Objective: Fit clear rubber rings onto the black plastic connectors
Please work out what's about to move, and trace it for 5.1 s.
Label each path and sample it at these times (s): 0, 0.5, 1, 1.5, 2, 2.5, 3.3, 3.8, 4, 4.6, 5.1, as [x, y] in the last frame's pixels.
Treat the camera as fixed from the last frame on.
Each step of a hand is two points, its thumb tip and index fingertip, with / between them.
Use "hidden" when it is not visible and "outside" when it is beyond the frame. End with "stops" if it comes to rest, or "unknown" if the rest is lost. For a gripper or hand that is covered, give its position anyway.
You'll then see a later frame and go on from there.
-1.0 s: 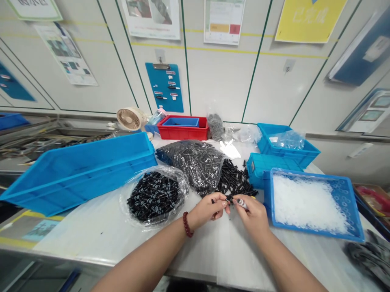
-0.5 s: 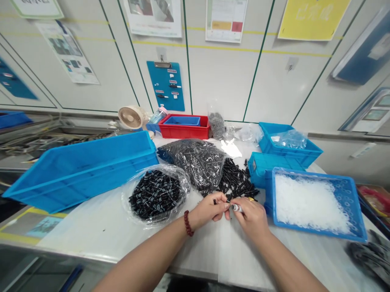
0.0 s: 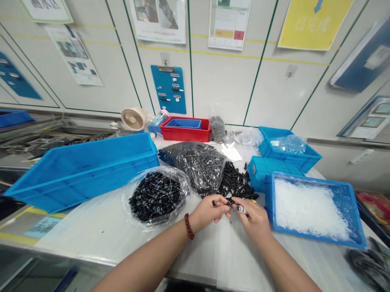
white marker pen: [240, 208] [237, 210] [234, 212] [237, 208] [236, 213] [237, 215] [238, 216] [237, 216] [236, 215] [244, 208] [244, 206]
left hand: [233, 207]/[228, 207] [233, 209]/[228, 210] [230, 208]/[230, 212] [235, 208]/[228, 211] [234, 208]/[232, 216] [232, 210]/[228, 222] [232, 208]/[227, 221] [232, 210]/[231, 219] [232, 210]/[229, 219] [233, 205]/[232, 211] [233, 205]/[230, 211]
right hand: [240, 205]/[232, 200] [237, 206]/[233, 202] [234, 206]/[233, 206] [236, 206]/[233, 205] [237, 207]/[233, 205] [235, 209]/[233, 207] [237, 209]/[234, 207] [235, 210]/[234, 208] [234, 211]/[233, 209] [239, 206]/[236, 207] [237, 205]/[237, 209]

